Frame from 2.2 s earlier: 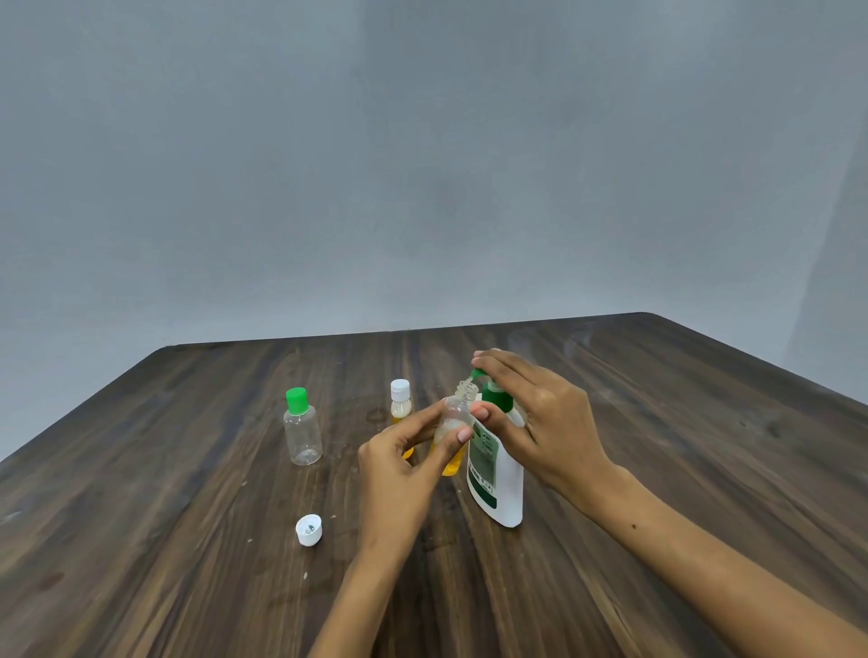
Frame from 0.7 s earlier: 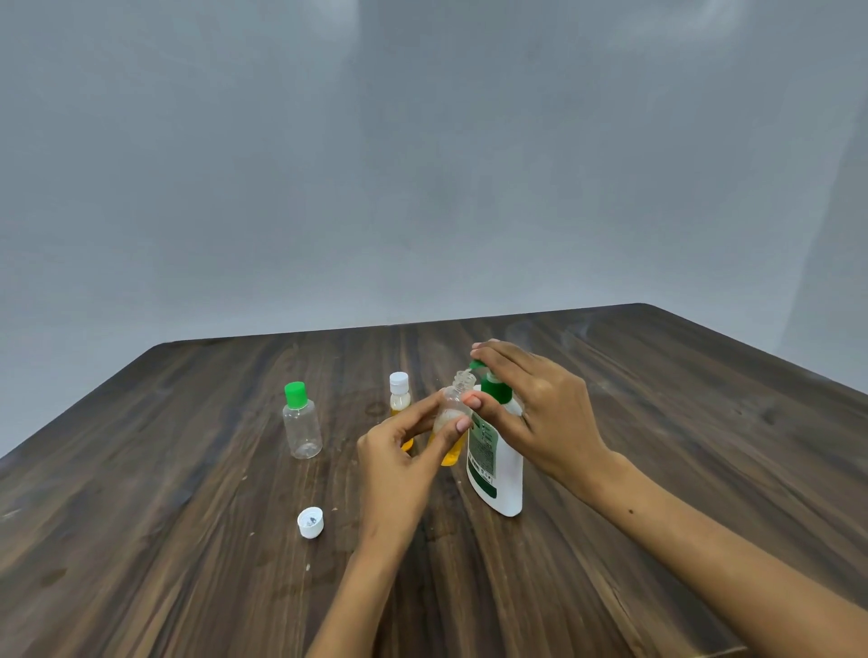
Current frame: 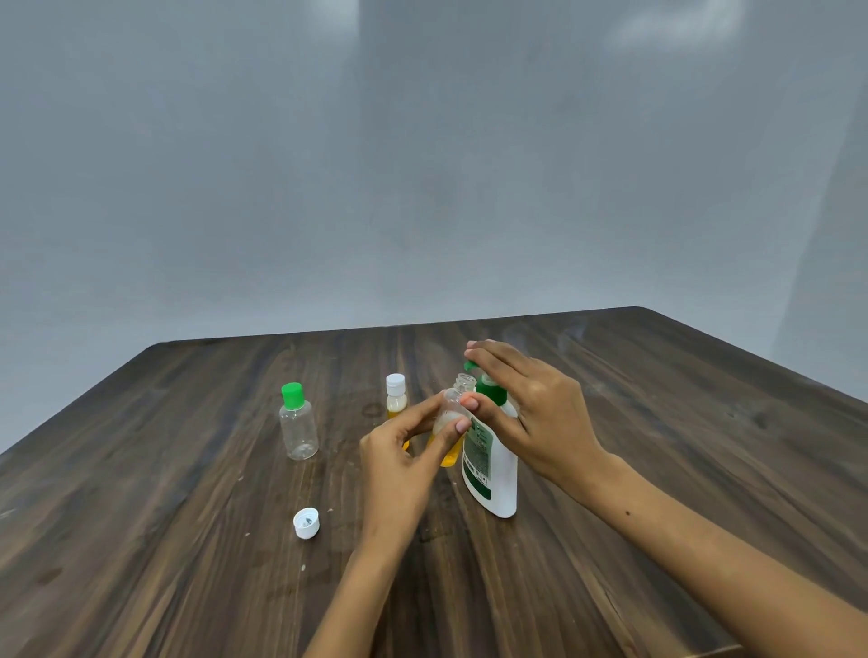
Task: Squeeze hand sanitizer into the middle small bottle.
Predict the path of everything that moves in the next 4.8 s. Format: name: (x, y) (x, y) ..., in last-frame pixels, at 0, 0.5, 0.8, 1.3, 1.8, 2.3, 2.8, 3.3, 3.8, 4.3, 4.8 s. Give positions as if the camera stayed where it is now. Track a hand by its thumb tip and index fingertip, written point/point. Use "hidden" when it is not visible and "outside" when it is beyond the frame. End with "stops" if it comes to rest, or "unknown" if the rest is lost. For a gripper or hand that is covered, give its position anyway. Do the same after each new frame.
left hand: (465, 420)/(449, 390) (466, 410)/(450, 374) (466, 411)/(454, 381) (466, 407)/(454, 380) (467, 412)/(454, 383) (460, 402)/(449, 377) (464, 409)/(451, 381) (460, 405)/(447, 376) (460, 410)/(450, 381) (461, 403)/(450, 382) (461, 410)/(451, 382)

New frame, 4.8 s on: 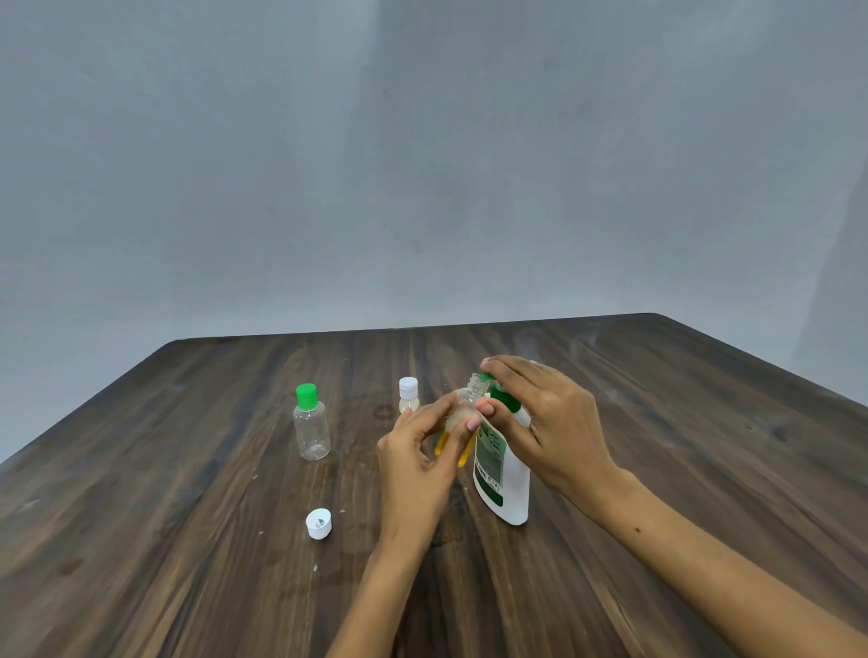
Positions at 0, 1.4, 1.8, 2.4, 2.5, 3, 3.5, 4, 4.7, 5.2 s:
right hand: (481, 389)/(487, 365) (502, 369)/(489, 354) (510, 372)/(491, 354) (507, 370)/(486, 354) (511, 372)/(487, 352) (504, 375)/(484, 360) (503, 371)/(487, 355) (495, 376)/(486, 361) (494, 381)/(487, 360) (489, 375)/(487, 355)

